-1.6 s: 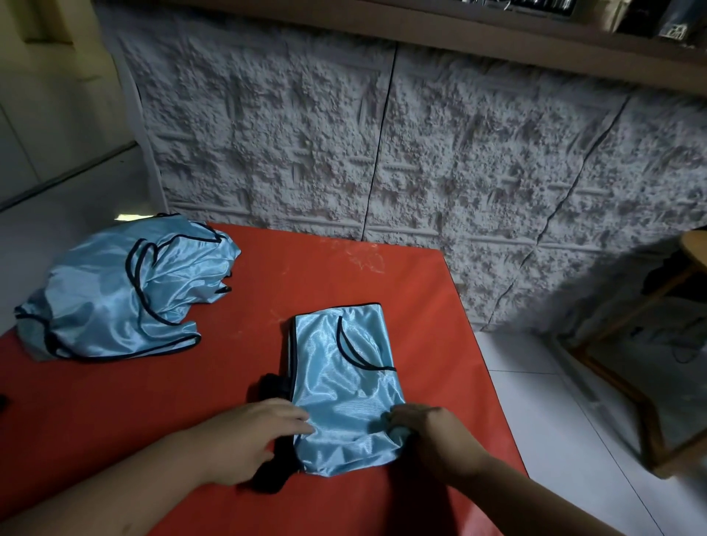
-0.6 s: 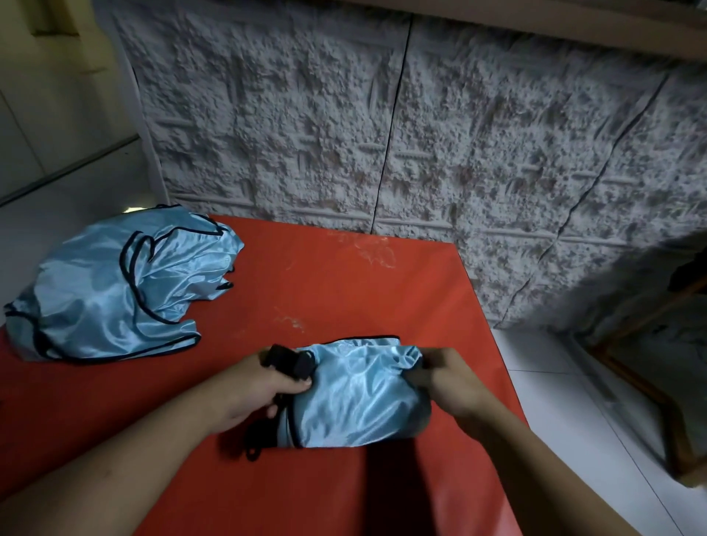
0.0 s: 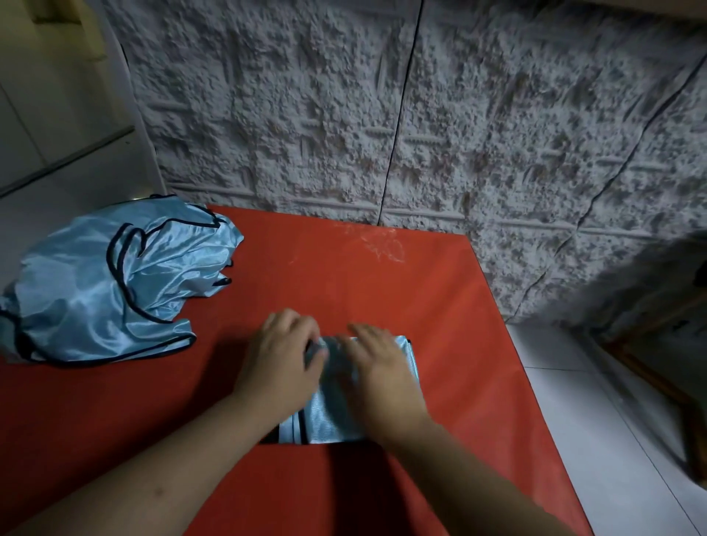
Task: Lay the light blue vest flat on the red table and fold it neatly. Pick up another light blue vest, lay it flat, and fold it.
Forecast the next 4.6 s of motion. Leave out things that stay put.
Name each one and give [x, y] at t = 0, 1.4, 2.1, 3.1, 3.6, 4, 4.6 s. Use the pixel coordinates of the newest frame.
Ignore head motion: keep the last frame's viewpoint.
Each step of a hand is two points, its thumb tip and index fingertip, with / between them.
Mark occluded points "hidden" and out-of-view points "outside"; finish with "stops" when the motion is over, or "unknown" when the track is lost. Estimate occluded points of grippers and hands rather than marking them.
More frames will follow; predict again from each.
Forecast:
light blue vest with black trim: [335, 392] [423, 284] stops
light blue vest with black trim: hidden hidden [116, 299] [309, 349] [356, 377] [279, 321] [171, 306]
left hand: [321, 348]/[315, 340] [352, 319]/[349, 303] [66, 351]/[83, 343] [382, 245]/[399, 236] [368, 158]/[389, 150] outside outside
right hand: [345, 374]/[344, 335] [389, 279]/[401, 263] [192, 395]/[185, 366] [438, 236]/[435, 224] [485, 235]/[452, 165] [364, 391]/[377, 404] [541, 153]/[563, 176]

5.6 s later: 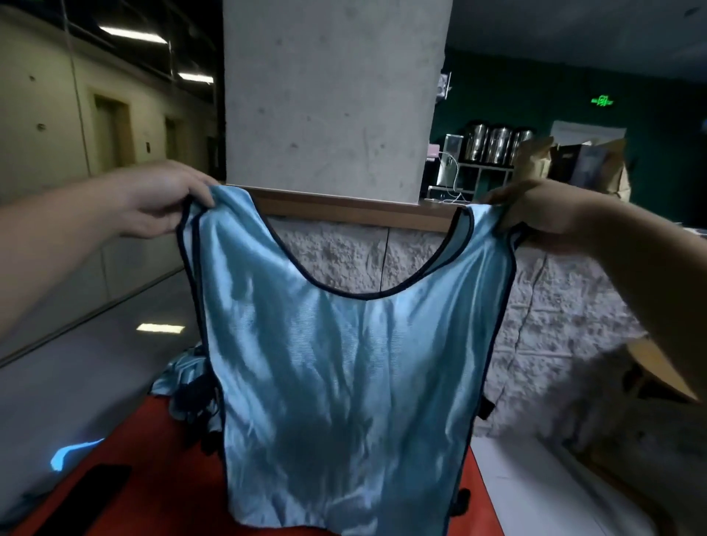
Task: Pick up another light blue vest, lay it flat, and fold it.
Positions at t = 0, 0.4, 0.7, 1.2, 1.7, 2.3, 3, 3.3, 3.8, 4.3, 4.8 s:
light blue vest with black trim: [345, 387] [345, 416] [347, 436] [344, 447] [343, 451] [343, 477] [340, 470] stops
left hand: [205, 211]/[236, 208] [282, 291]/[289, 291] [292, 328]/[300, 323] [306, 338]/[310, 333] [309, 344]/[308, 329] [273, 477]/[266, 460] [241, 481]/[229, 487] [249, 505]/[240, 502] [256, 506]/[251, 499] [227, 514]/[233, 514] [249, 502]/[260, 496]
right hand: [504, 234]/[476, 213] [442, 304]/[419, 297] [424, 341]/[407, 338] [413, 351]/[406, 351] [409, 362]/[411, 351] [402, 485]/[402, 470] [407, 522]/[422, 528] outside/[417, 534] [406, 515]/[405, 510] outside/[414, 532] [436, 525]/[431, 499]

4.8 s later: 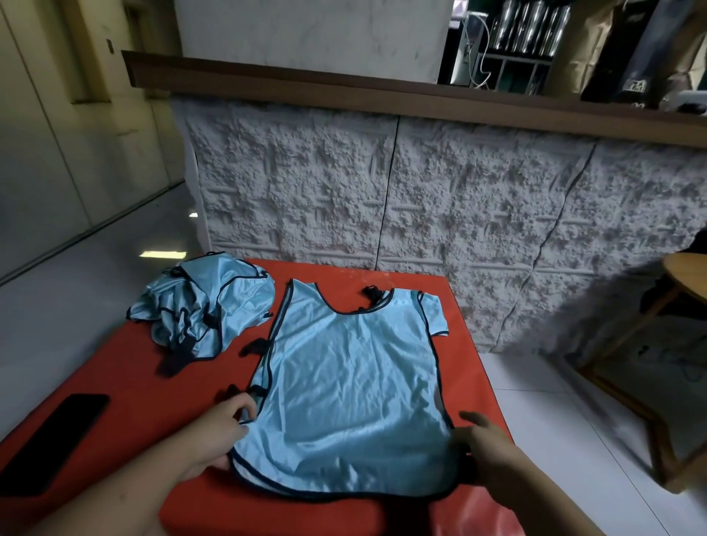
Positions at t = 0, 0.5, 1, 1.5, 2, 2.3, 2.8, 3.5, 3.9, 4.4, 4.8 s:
light blue vest with black trim: [348, 392] [350, 413] [353, 404] [355, 400] [353, 438] [353, 424] [349, 398] [349, 413] [349, 413] [351, 425] [351, 422]
left hand: [241, 431]/[253, 425] [203, 455]/[233, 454] [208, 449]/[239, 412] [212, 412]/[226, 409] [214, 423]/[221, 424] [248, 372]/[259, 371] [273, 325]/[271, 335] [324, 386]/[313, 356] [323, 405]/[310, 372] [351, 428]/[327, 394] [334, 416]/[332, 375]
right hand: [452, 453]/[446, 425] outside [511, 472]/[474, 453] [496, 428]/[485, 418] [531, 466]/[495, 462] [459, 388]/[458, 393] [427, 342]/[427, 347] [374, 385]/[390, 358] [395, 407]/[406, 384] [452, 428]/[456, 433] [437, 435]/[462, 443]

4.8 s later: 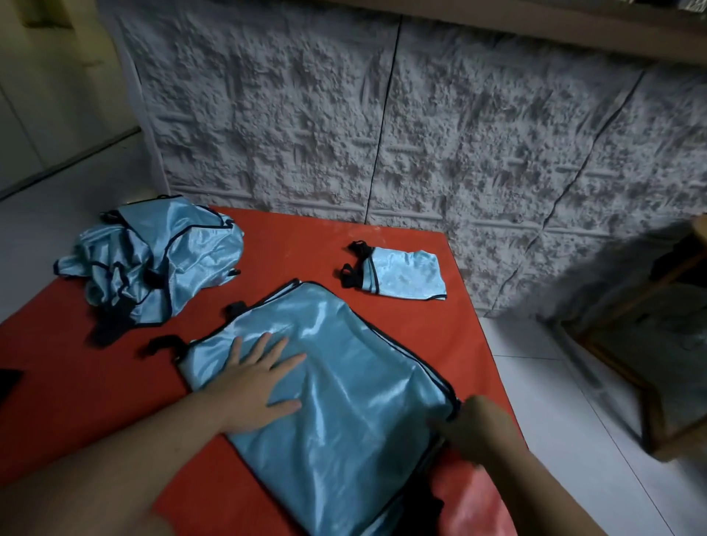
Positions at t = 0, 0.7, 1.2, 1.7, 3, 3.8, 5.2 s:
light blue vest with black trim: [326, 403] [327, 414] [327, 413] [326, 400] [337, 361] [330, 363] [338, 397]
left hand: [302, 401]/[304, 349] [292, 359]/[276, 313] outside/[276, 487] [243, 467]/[259, 456] [269, 306]/[272, 304] [327, 373]/[310, 331] [281, 451]/[320, 412]
right hand: [428, 424]/[458, 434] [422, 469]/[441, 468] [423, 472]/[427, 467] [433, 476]/[424, 477] [407, 312]/[414, 326] [342, 356]/[366, 325] [377, 428]/[375, 429]

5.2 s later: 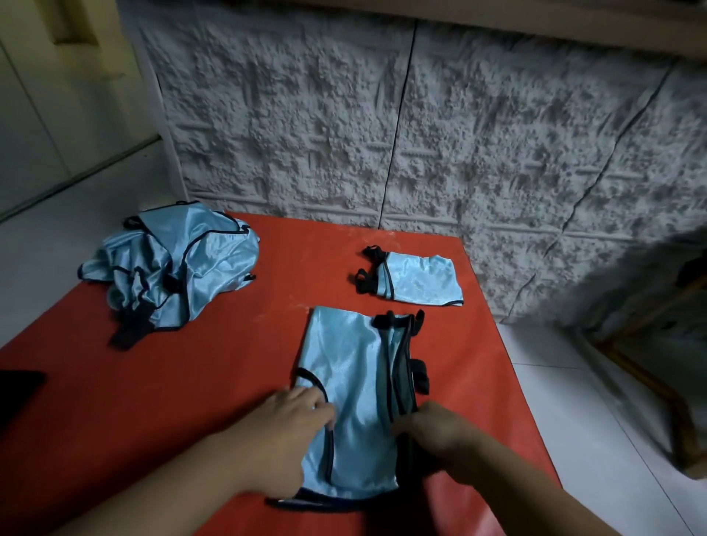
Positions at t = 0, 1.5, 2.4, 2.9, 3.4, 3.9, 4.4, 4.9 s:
light blue vest with black trim: [353, 403] [355, 421] [354, 377] [361, 378] [364, 378] [362, 385] [384, 358] [419, 264]
left hand: [297, 459]/[336, 420] [285, 474]/[314, 477] [298, 347]/[303, 349] [332, 351]/[326, 346] [356, 379]/[325, 348] [324, 368]/[309, 387] [342, 349]/[337, 332] [387, 257]/[378, 243]
right hand: [395, 437]/[393, 438] [424, 480]/[390, 460] [392, 353]/[405, 364] [393, 350]/[422, 345] [385, 367]/[409, 373] [391, 377]/[401, 377] [423, 356]/[421, 351] [443, 260]/[450, 261]

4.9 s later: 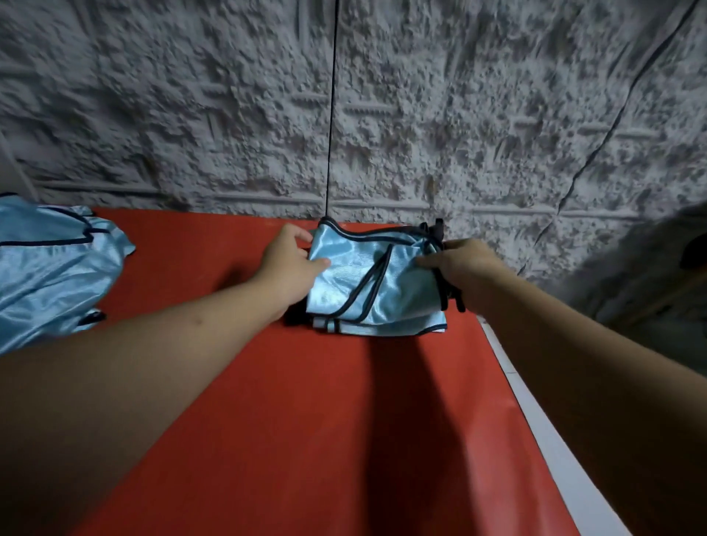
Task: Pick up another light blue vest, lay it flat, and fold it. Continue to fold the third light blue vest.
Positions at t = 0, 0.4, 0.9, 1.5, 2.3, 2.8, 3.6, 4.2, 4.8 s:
light blue vest with black trim: hidden hidden outside outside [194, 485] [211, 497] [201, 475] [153, 530] [182, 531]
left hand: [327, 266]/[311, 245] [315, 278]/[305, 267] outside outside outside/[147, 505] [168, 488]/[174, 396] outside [144, 443]/[152, 502] [68, 459]/[90, 455]
right hand: [412, 264]/[423, 264] [419, 261]/[445, 266] [160, 469]/[171, 426] [67, 417]/[127, 276] [253, 506]/[283, 428] [324, 468]/[335, 443] [298, 533]/[298, 475] [295, 396]/[278, 393] [298, 472]/[303, 423]

